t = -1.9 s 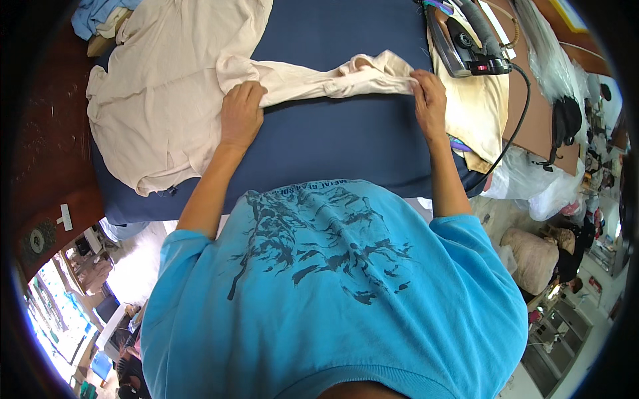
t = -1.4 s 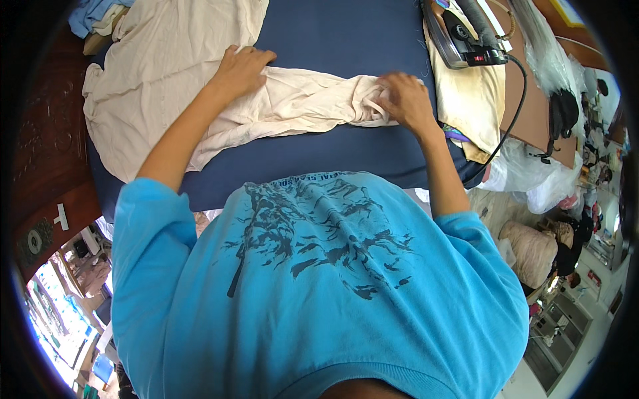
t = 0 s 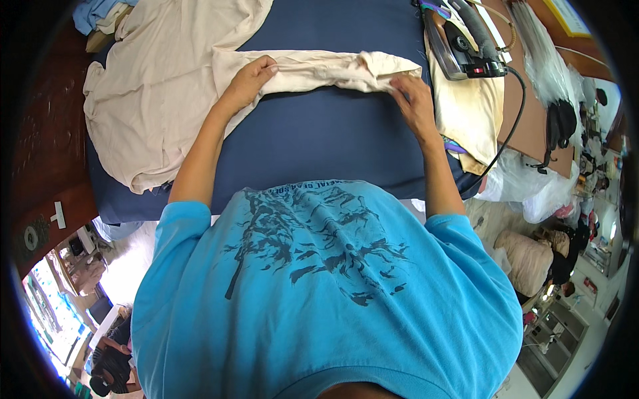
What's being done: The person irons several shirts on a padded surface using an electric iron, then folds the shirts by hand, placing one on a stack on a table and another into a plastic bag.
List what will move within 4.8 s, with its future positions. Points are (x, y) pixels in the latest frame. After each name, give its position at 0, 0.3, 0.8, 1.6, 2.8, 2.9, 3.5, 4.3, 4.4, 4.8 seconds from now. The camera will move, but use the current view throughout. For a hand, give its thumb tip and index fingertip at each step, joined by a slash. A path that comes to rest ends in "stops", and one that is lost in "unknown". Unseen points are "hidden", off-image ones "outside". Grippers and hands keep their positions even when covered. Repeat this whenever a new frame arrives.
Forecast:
beige long-sleeved shirt: (195, 82) (195, 84) (198, 83) (199, 80) (199, 80) (197, 81) (195, 84) (189, 87) (187, 87) (182, 72)
left hand: (277, 68)/(276, 74) (287, 81)/(283, 84) (361, 87)/(358, 76) (357, 80)/(355, 73) (287, 56)/(289, 48) (281, 54)/(282, 48) (316, 97)/(319, 88) (304, 79)/(298, 75) (297, 82)/(294, 75) (264, 30)/(287, 35)
right hand: (390, 90)/(394, 88) (401, 108)/(404, 104) (377, 105)/(374, 95) (374, 77)/(369, 64) (382, 96)/(384, 87) (388, 94)/(388, 87) (369, 98)/(371, 92) (365, 73)/(369, 70) (369, 73)/(368, 65) (368, 23)/(358, 13)

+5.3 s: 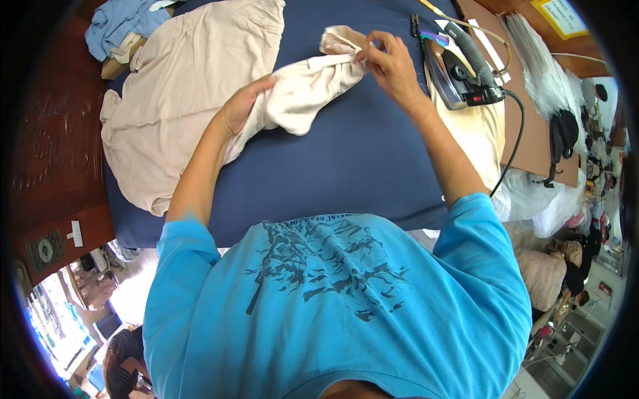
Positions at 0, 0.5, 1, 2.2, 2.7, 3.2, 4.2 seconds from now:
beige long-sleeved shirt: (205, 100) (211, 108) (209, 106) (215, 112) (205, 101) (208, 113) (199, 99)
left hand: (276, 80)/(295, 83) (350, 84)/(346, 79) (344, 70)/(346, 74) (324, 123)/(338, 104) (257, 93)/(258, 87) (285, 137)/(279, 116) (258, 94)/(259, 85)
right hand: (371, 62)/(361, 56) (358, 91)/(363, 78) (339, 89)/(343, 79) (409, 122)/(408, 113) (393, 108)/(400, 104) (378, 101)/(379, 83) (403, 103)/(408, 96)

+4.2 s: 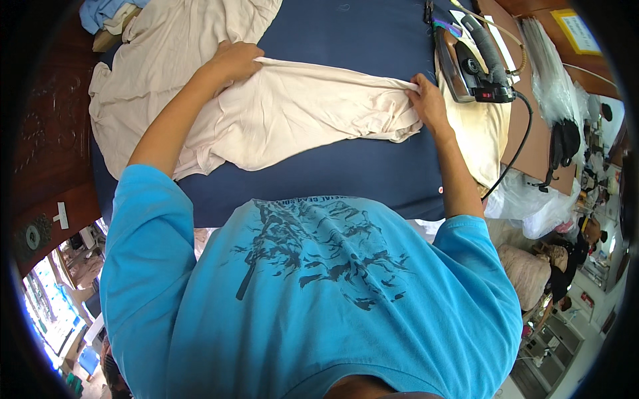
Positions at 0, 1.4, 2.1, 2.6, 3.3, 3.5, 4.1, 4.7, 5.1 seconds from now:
beige long-sleeved shirt: (192, 70) (206, 88) (207, 89) (210, 91) (215, 64) (213, 66) (217, 81) (218, 80) (206, 90)
left hand: (255, 67)/(257, 57) (298, 93)/(294, 82) (313, 120)/(313, 95) (302, 147)/(301, 139) (285, 68)/(275, 60) (289, 65)/(279, 58) (358, 67)/(355, 62) (369, 63)/(371, 65) (379, 65)/(386, 60)
right hand: (408, 89)/(414, 83) (353, 98)/(351, 77) (376, 82)/(380, 64) (383, 84)/(380, 78) (394, 78)/(396, 74) (377, 73)/(378, 64) (350, 93)/(347, 86) (352, 93)/(345, 84) (357, 104)/(353, 82)

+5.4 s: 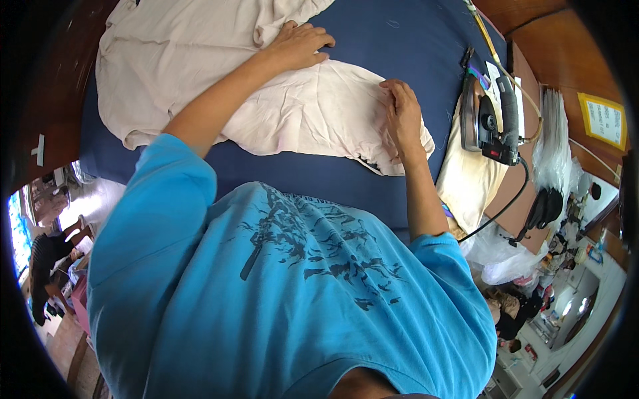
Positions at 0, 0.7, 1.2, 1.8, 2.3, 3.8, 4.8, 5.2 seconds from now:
beige long-sleeved shirt: (225, 58) (229, 85) (232, 87) (238, 98) (244, 108) (227, 127) (227, 127) (232, 100)
electric iron: (489, 122) (489, 122) (489, 122) (489, 122) (489, 122) (344, 115) (302, 147) (381, 86)
left hand: (326, 54)/(332, 46) (290, 110)/(290, 94) (203, 127)/(206, 128) (248, 145)/(242, 132) (254, 157)/(256, 150) (148, 169)/(125, 153) (229, 115)/(218, 107) (306, 133)/(294, 105)
right hand: (384, 100)/(382, 87) (380, 100)/(383, 75) (324, 90)/(321, 69) (320, 90)/(317, 66) (349, 105)/(350, 77) (327, 106)/(325, 76) (286, 149)/(301, 115) (358, 54)/(382, 45)

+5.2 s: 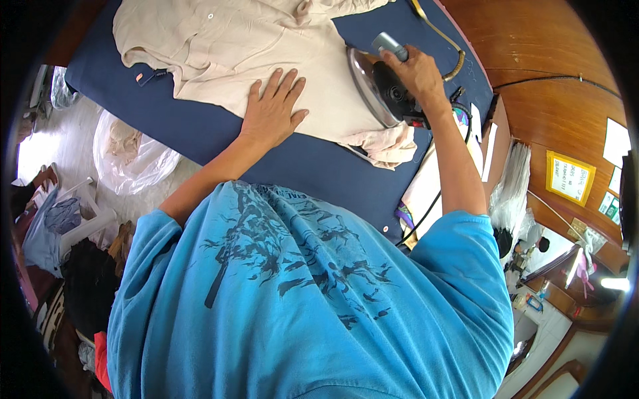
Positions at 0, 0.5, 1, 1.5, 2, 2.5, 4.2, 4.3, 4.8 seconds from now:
beige long-sleeved shirt: (255, 50) (257, 53) (251, 51) (251, 56) (245, 44) (242, 40) (255, 37) (265, 32) (244, 15)
electric iron: (387, 88) (378, 80) (374, 103) (330, 97) (277, 105) (244, 110) (454, 166) stops
left hand: (302, 110)/(302, 81) (295, 111)/(298, 80) (318, 73)/(327, 50) (264, 41)/(277, 24) (199, 73)/(192, 68) (191, 75)/(187, 73) (244, 88)/(228, 78) (259, 87)/(253, 76) (230, 77)/(235, 65)
right hand: (380, 55)/(398, 57) (369, 55)/(384, 53) (369, 76)/(389, 75) (324, 84)/(339, 68) (258, 93)/(281, 73) (221, 100)/(245, 75) (467, 146)/(495, 130) (470, 150)/(495, 134) (471, 139)/(496, 135)

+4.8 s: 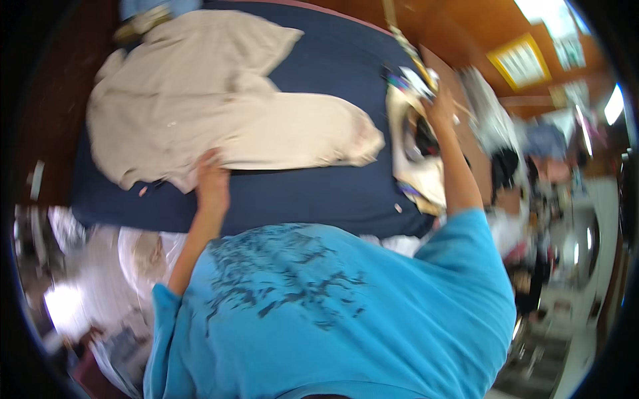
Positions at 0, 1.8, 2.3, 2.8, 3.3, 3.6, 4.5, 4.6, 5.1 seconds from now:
beige long-sleeved shirt: (205, 110) (262, 92) (213, 135) (207, 123) (225, 127) (232, 124) (226, 113) (226, 113) (228, 108)
right hand: (419, 101)/(435, 84) (489, 5)/(475, 2) (299, 121)/(305, 100) (365, 117)/(357, 110) (339, 111)/(341, 101) (339, 119)/(345, 99) (310, 110)/(308, 103) (309, 115)/(307, 105) (310, 119)/(312, 103)

